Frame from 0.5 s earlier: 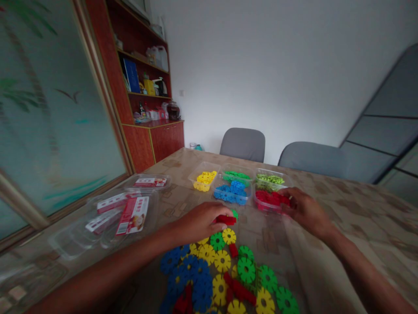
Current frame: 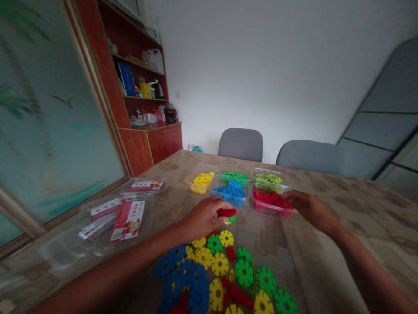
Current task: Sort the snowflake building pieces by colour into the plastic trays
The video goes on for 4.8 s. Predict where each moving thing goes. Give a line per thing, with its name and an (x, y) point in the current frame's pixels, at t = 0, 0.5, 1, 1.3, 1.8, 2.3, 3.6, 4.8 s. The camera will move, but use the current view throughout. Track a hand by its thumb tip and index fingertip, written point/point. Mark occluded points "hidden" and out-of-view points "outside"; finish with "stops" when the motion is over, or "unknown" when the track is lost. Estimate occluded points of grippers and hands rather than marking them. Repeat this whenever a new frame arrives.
bunch of green snowflake discs: (244, 273) (244, 273) (244, 273) (244, 273) (251, 264) (248, 248) (236, 221) hidden
green snowflake disc: (201, 221) (201, 221) (201, 221) (201, 221) hidden hidden (194, 218) (217, 240)
left hand: (226, 219)/(233, 211) (266, 191)/(266, 186) (209, 208)/(215, 205) (210, 235)/(220, 223) (212, 241)/(218, 231) (212, 239)/(221, 232) (198, 224)/(196, 221) (220, 252)/(219, 239)
right hand: (289, 200)/(283, 201) (290, 201)/(285, 201) (253, 258)/(246, 249) (243, 284)/(230, 251) (254, 253)/(249, 253) (253, 255)/(250, 256) (234, 221)/(236, 221) unknown

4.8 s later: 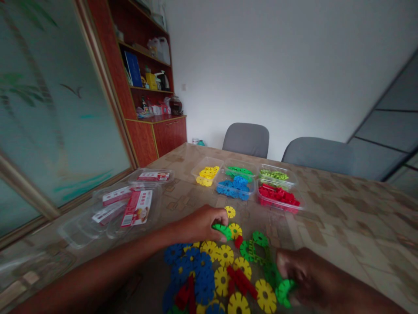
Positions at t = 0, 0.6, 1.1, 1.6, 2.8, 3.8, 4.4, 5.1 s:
bunch of green snowflake discs: hidden (242, 232) (237, 204) hidden hidden hidden hidden hidden
green snowflake disc: (223, 231) (231, 229) (229, 203) hidden hidden hidden hidden hidden
green snowflake disc: (223, 233) (223, 233) (223, 233) (223, 233) (227, 230) (224, 226) (222, 215) (226, 229)
bunch of green snowflake discs: hidden (273, 276) (273, 276) (273, 276) (275, 271) (265, 273) (266, 273) (264, 257)
left hand: (225, 242)/(224, 230) (237, 243)/(234, 230) (234, 205)/(231, 204) (249, 158)/(246, 156) (232, 247)/(239, 233) (228, 243)/(230, 225) (220, 216)/(232, 210) (228, 228)/(236, 229)

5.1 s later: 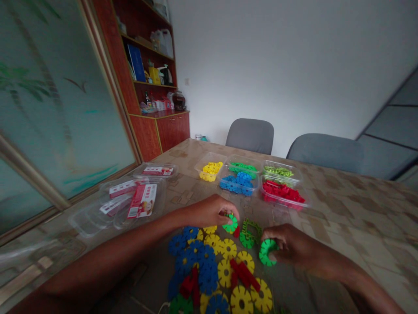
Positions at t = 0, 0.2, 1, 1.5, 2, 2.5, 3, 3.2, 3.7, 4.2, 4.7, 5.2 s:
green snowflake disc: (230, 223) (230, 224) (246, 226) (236, 174) hidden hidden hidden hidden hidden hidden hidden hidden
bunch of green snowflake discs: (268, 252) (264, 244) (252, 226) (237, 173) hidden hidden hidden hidden hidden hidden hidden hidden
bunch of blue snowflake discs: (184, 239) (184, 239) (184, 239) (184, 239) (184, 239) (184, 239) (182, 238) (186, 235) (191, 235) (187, 255) (187, 252) (202, 236)
bunch of blue snowflake discs: (208, 270) (208, 270) (208, 270) (208, 270) (208, 270) (208, 270) (208, 270) (207, 270) (213, 260) (211, 262) (212, 267) (230, 236)
left hand: (232, 223)/(239, 224) (232, 223)/(239, 224) (248, 234)/(246, 231) (234, 173)/(234, 175) (234, 162)/(236, 161) (181, 251)/(201, 232) (174, 258)/(195, 233) (183, 250)/(194, 235) (193, 238)/(203, 236) (183, 281)/(205, 251) (189, 273)/(203, 252) (209, 242)/(211, 232)
right hand: (271, 257)/(266, 258) (265, 249)/(267, 250) (245, 235)/(256, 233) (259, 211)/(259, 214) (264, 213)/(265, 217) (239, 262)/(228, 252) (206, 310)/(194, 257) (211, 289)/(199, 260) (219, 271)/(208, 243) (217, 256)/(216, 264) (218, 279)/(212, 260) (230, 239)/(234, 241)

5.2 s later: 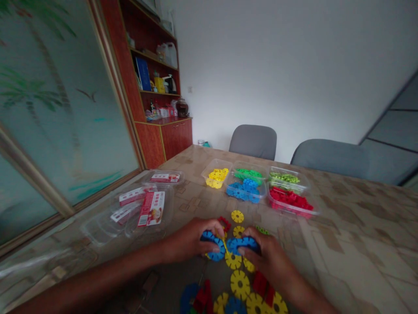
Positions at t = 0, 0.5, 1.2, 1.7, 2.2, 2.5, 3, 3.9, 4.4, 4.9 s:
bunch of blue snowflake discs: (213, 244) (223, 246) (238, 210) hidden hidden hidden hidden hidden hidden hidden
bunch of blue snowflake discs: (242, 245) (243, 246) (245, 209) hidden hidden hidden hidden hidden hidden hidden
bunch of yellow snowflake discs: hidden hidden (213, 247) (213, 247) (212, 246) (213, 241) (210, 234) (210, 233) (217, 231) (217, 228)
bunch of yellow snowflake discs: hidden hidden (252, 259) (252, 259) (252, 259) (250, 257) (260, 257) (267, 261) (274, 267) (282, 273)
left hand: (221, 251)/(222, 240) (233, 255)/(235, 244) (240, 211)/(244, 207) (239, 180)/(242, 179) (206, 256)/(222, 238) (213, 259)/(223, 234) (214, 243)/(220, 237) (207, 246)/(218, 234) (211, 245)/(228, 224) (211, 244)/(223, 215)
right hand: (241, 248)/(245, 250) (238, 248)/(248, 254) (257, 227)/(254, 209) (261, 231)/(252, 229) (259, 268)/(246, 253) (253, 256)/(245, 247) (263, 252)/(266, 256) (267, 264)/(263, 259) unknown

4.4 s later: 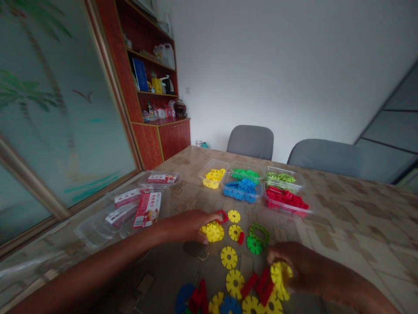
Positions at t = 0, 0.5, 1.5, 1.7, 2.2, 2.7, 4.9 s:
bunch of yellow snowflake discs: (213, 231) (213, 228) (229, 235) (229, 239) (233, 239) (231, 228) (215, 174)
bunch of yellow snowflake discs: (269, 266) (277, 272) (257, 246) (244, 244) (238, 239) (232, 228) (216, 174)
bunch of red stick pieces: (259, 286) (259, 286) (259, 286) (259, 286) (259, 286) (259, 286) (264, 254)
left hand: (207, 245)/(224, 224) (207, 244)/(219, 215) (231, 243)/(228, 236) (235, 246)/(230, 237) (234, 252)/(231, 240) (232, 230)/(227, 225) outside

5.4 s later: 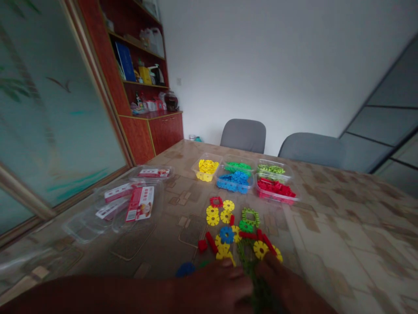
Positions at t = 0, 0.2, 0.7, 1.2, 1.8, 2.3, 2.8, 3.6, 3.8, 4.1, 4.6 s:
bunch of red building pieces: (208, 243) (208, 244) (208, 246) (208, 232) (214, 215) (214, 210) (217, 213) (217, 214) (216, 214) (228, 204) hidden
bunch of red stick pieces: (265, 241) (264, 242) (263, 246) (252, 233) (241, 220) (241, 221) (262, 198) (281, 189) (282, 188) hidden hidden
olive green square pieces: (254, 276) (248, 267) stops
left hand: outside/(243, 305) (220, 248)/(223, 245) (205, 258)/(214, 247) (203, 234)/(211, 235) (220, 223)/(221, 219) (220, 219)/(218, 216) (221, 220)/(219, 216) (221, 222)/(221, 219) (222, 222)/(222, 219) (236, 211)/(234, 208) (263, 177)/(265, 175)

